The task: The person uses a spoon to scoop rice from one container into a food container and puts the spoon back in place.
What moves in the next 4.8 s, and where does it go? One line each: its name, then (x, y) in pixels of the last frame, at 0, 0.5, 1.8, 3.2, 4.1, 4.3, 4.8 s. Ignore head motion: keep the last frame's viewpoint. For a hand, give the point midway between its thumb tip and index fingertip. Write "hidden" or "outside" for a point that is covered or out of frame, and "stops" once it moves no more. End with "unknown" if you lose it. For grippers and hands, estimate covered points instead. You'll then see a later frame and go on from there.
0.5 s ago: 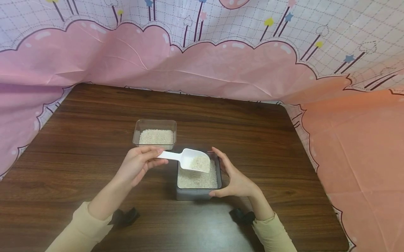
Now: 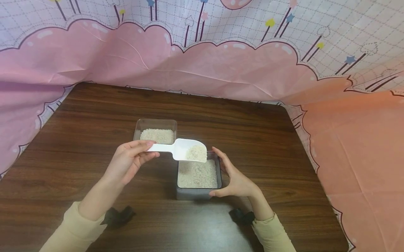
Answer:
white plastic scoop: (177, 149) (152, 125) (146, 129) (182, 153) (187, 164) stops
left hand: (158, 145) (133, 125) (142, 122) (177, 140) (183, 154) (181, 153) (177, 153)

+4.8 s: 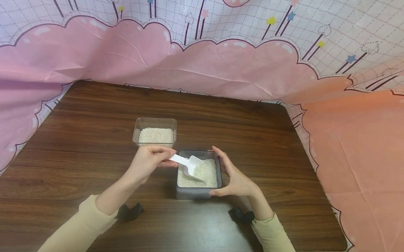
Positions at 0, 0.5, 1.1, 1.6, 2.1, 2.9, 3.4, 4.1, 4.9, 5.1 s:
white plastic scoop: (189, 164) (187, 162) (182, 159) (172, 147) (150, 128) (149, 130) (150, 129) (165, 131) (186, 156) (187, 160)
left hand: (177, 153) (173, 153) (166, 152) (154, 142) (132, 127) (138, 125) (143, 120) (148, 119) (184, 145) (186, 149)

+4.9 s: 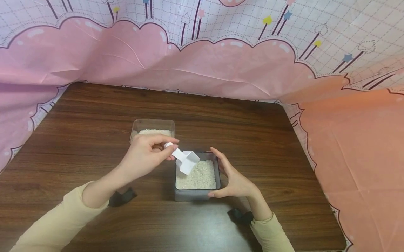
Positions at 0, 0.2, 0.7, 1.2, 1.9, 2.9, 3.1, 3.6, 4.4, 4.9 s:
white plastic scoop: (183, 157) (184, 161) (186, 163) (187, 164) (189, 166) (184, 160) (181, 159) (167, 143) (135, 129) (135, 132)
left hand: (181, 146) (183, 150) (181, 153) (180, 154) (178, 157) (168, 154) (165, 153) (147, 140) (121, 130) (127, 125)

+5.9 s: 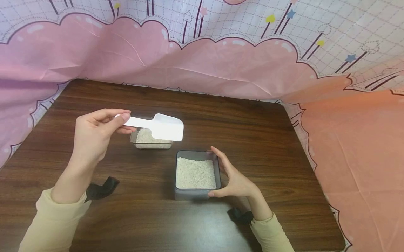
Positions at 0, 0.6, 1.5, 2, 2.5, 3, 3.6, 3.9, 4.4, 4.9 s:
white plastic scoop: (152, 125) (180, 151) (184, 164) (185, 167) (183, 164) (183, 158) (178, 151) (166, 138) (143, 128) (145, 131)
left hand: (135, 114) (177, 136) (187, 152) (180, 154) (172, 152) (168, 151) (160, 146) (146, 134) (129, 128) (133, 128)

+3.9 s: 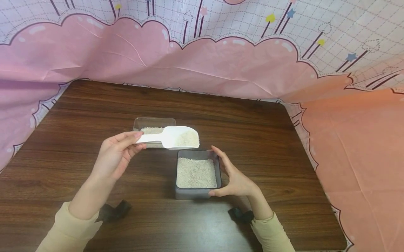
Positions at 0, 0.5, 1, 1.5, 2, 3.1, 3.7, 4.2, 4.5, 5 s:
white plastic scoop: (167, 138) (144, 128) (146, 131) (143, 129) (138, 121) (185, 152) (188, 162) (188, 166) (189, 165) (187, 161)
left hand: (147, 134) (130, 127) (134, 127) (133, 121) (132, 113) (181, 140) (187, 151) (183, 154) (181, 153) (173, 152)

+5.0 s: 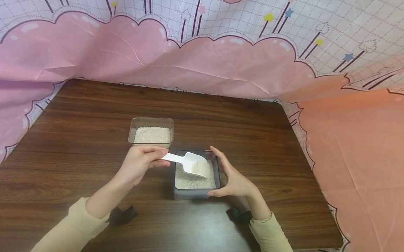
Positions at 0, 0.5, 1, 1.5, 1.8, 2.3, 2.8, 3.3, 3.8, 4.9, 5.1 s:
white plastic scoop: (185, 161) (182, 156) (172, 144) (148, 120) (143, 124) (144, 128) (142, 127) (146, 121) (166, 132) (186, 160) (184, 160)
left hand: (171, 152) (167, 148) (152, 136) (129, 118) (128, 122) (131, 123) (133, 118) (139, 113) (155, 120) (190, 152) (186, 151)

